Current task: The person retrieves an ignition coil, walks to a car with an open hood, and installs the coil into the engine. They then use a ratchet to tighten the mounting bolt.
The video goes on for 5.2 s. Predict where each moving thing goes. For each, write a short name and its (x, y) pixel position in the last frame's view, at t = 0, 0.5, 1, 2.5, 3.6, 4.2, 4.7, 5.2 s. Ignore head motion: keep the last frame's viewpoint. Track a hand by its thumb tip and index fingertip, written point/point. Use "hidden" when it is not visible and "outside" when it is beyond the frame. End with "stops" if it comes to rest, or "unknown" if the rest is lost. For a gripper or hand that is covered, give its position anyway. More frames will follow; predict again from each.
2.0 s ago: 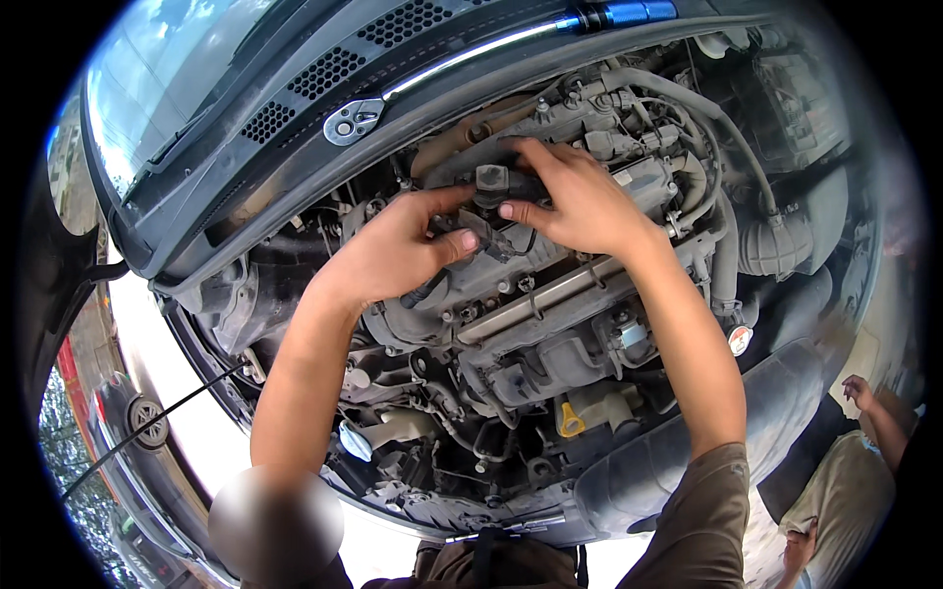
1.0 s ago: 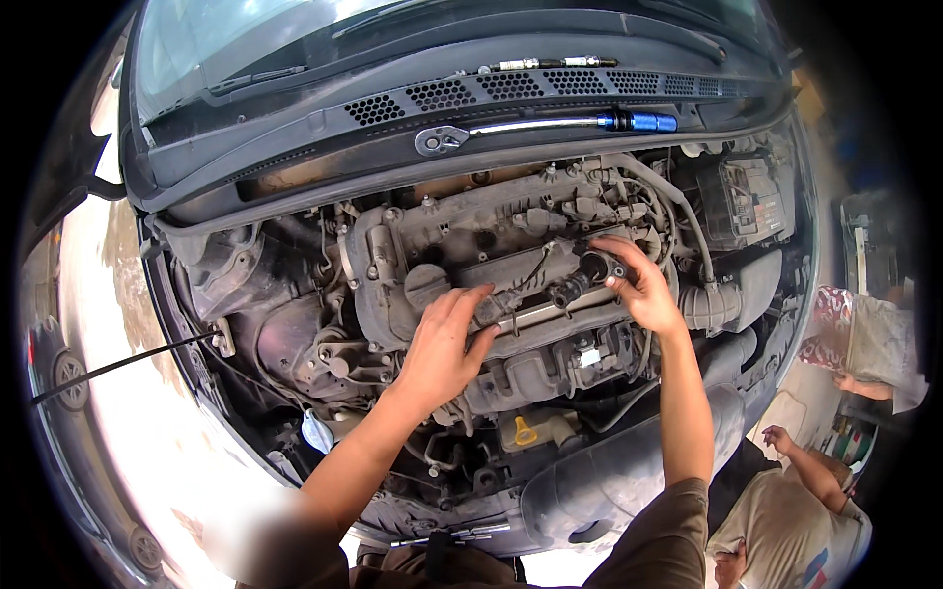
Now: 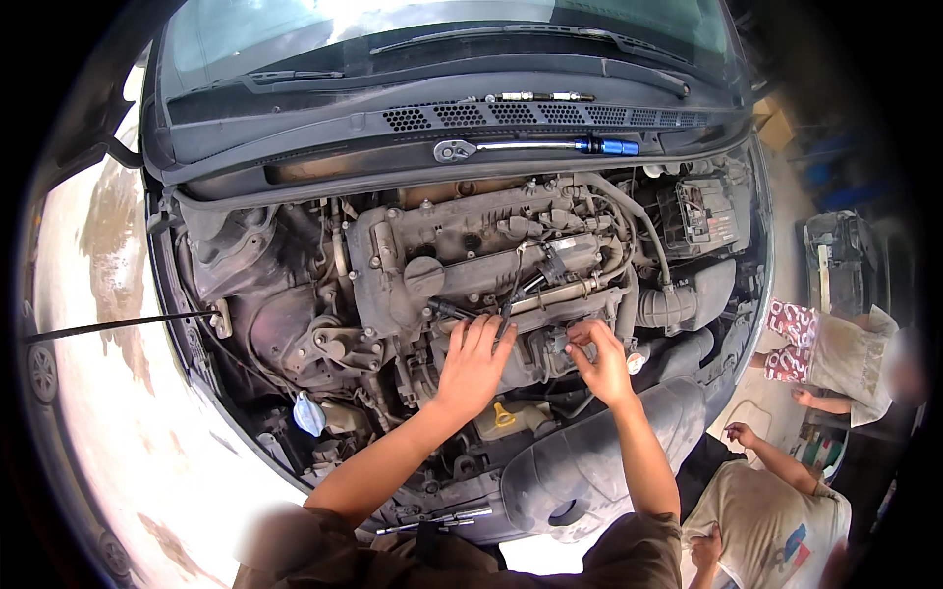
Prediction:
white and silver spark plug: (567, 96) (567, 96) (566, 98) (591, 77) (462, 221) (588, 92) (564, 102) (565, 101)
left hand: (498, 359)/(511, 330) (316, 414)/(316, 419) (262, 430)/(235, 411) (266, 433)/(254, 418) stops
right hand: (571, 348)/(574, 334) (609, 305)/(601, 302) (581, 98)/(577, 93) (586, 83)/(592, 73) (469, 213)/(471, 202) (595, 88)/(594, 83) (580, 94)/(576, 90) (596, 106)/(575, 92)

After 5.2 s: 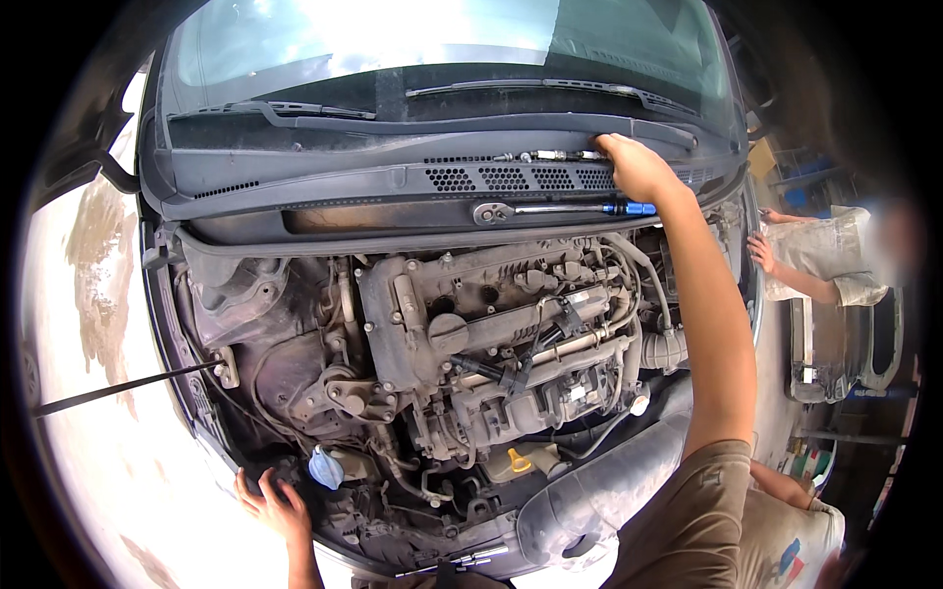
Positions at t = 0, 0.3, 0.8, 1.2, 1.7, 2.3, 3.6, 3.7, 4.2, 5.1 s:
white and silver spark plug: (586, 155) (601, 160) (606, 157) (579, 289) (412, 584) outside outside outside outside outside
spark plug socket with extension bar: (451, 562) (451, 562) (451, 562) (451, 562) (451, 562) (453, 546) outside outside outside outside
left hand: (276, 484)/(267, 472) (278, 487)/(269, 476) (278, 482)/(271, 471) (284, 485)/(271, 473) (407, 576)/(424, 572) outside/(346, 581) outside outside outside outside
right hand: (618, 164)/(598, 147) (619, 169)/(604, 153) (622, 155)/(620, 146) (586, 295)/(558, 288) (455, 586)/(461, 580) (430, 553)/(429, 543) (580, 588)/outside outside (528, 579)/outside outside

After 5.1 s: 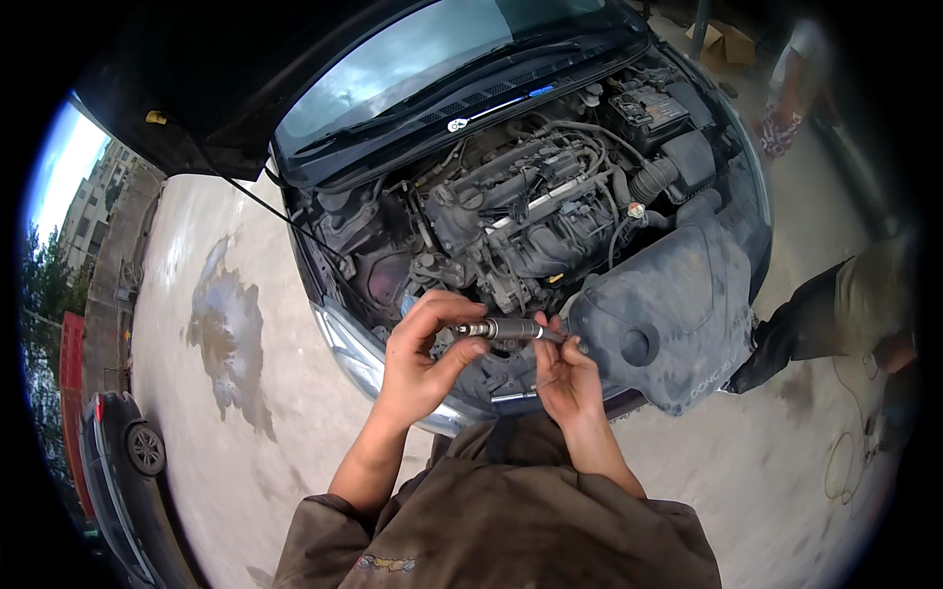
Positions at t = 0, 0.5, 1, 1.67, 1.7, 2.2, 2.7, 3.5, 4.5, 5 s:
spark plug socket with extension bar: (528, 330) (531, 266) (536, 147) (466, 167) (467, 170) (472, 177) (467, 177) (471, 171) (481, 177) (482, 172)
left hand: (488, 345)/(480, 314) (466, 267)/(465, 256) (476, 177)/(479, 166) (468, 194)/(470, 189) (468, 196)/(470, 192) (445, 189)/(453, 182) (317, 335)/(316, 345) (319, 316)/(322, 330) stops
right hand: (569, 332)/(572, 335) (569, 264)/(568, 265) (533, 133)/(532, 134) (469, 153)/(466, 149) (470, 155)/(467, 151) (472, 182)/(470, 177) (475, 175)/(467, 172) (477, 175)/(474, 165) (474, 167)/(484, 159) (484, 165)/(479, 160)

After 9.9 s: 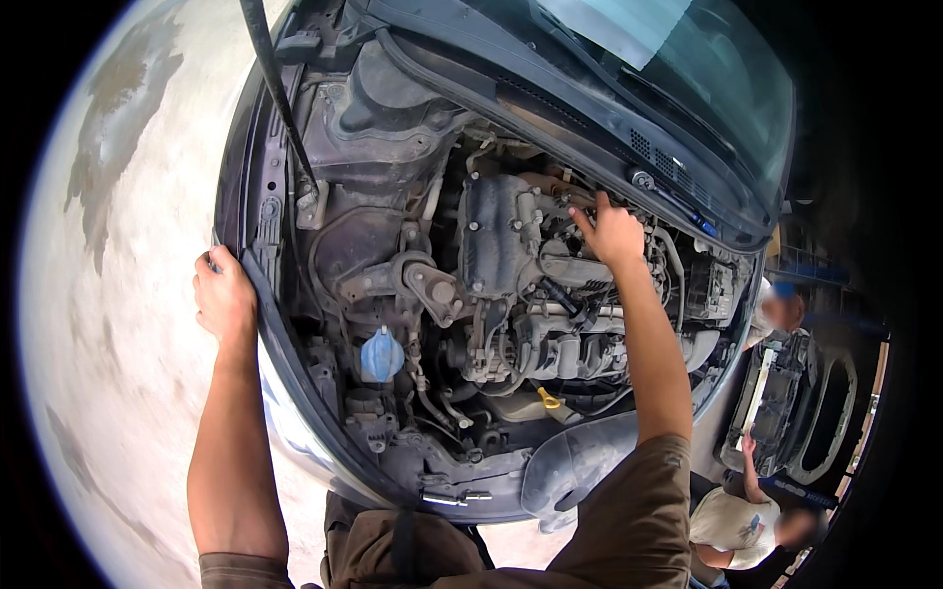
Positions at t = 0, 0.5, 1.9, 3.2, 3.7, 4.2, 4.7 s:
spark plug socket with extension bar: (572, 225) (574, 226) (568, 219) (571, 208) (568, 211) (562, 211) (582, 206)
right hand: (588, 219)/(598, 210) (573, 210)/(593, 213) (582, 203)/(598, 198) (583, 205)/(582, 185) (579, 204)/(582, 190) (574, 204)/(591, 199) (568, 204)/(577, 211)

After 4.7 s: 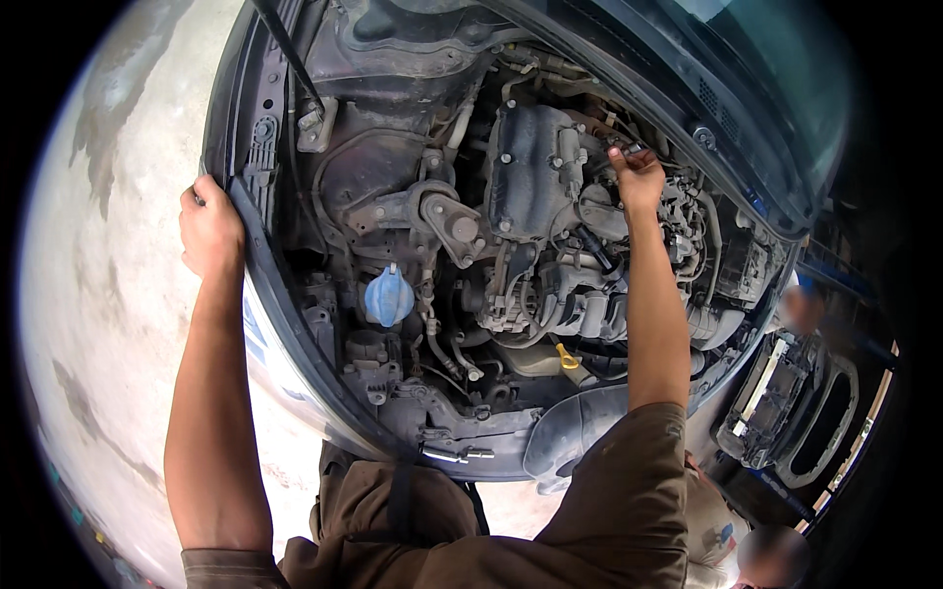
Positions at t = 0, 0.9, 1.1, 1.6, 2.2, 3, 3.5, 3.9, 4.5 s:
spark plug socket with extension bar: (626, 153) (623, 162) (624, 163) (620, 153) (615, 153) (619, 152) (612, 151) (616, 158) (604, 151)
right hand: (611, 149)/(621, 158) (602, 154)/(617, 158) (606, 157)/(613, 144) (594, 153)/(605, 139) (600, 154)/(602, 143) (603, 154)/(612, 147) (602, 157)/(597, 146) (600, 157)/(613, 162) (592, 155)/(590, 147)

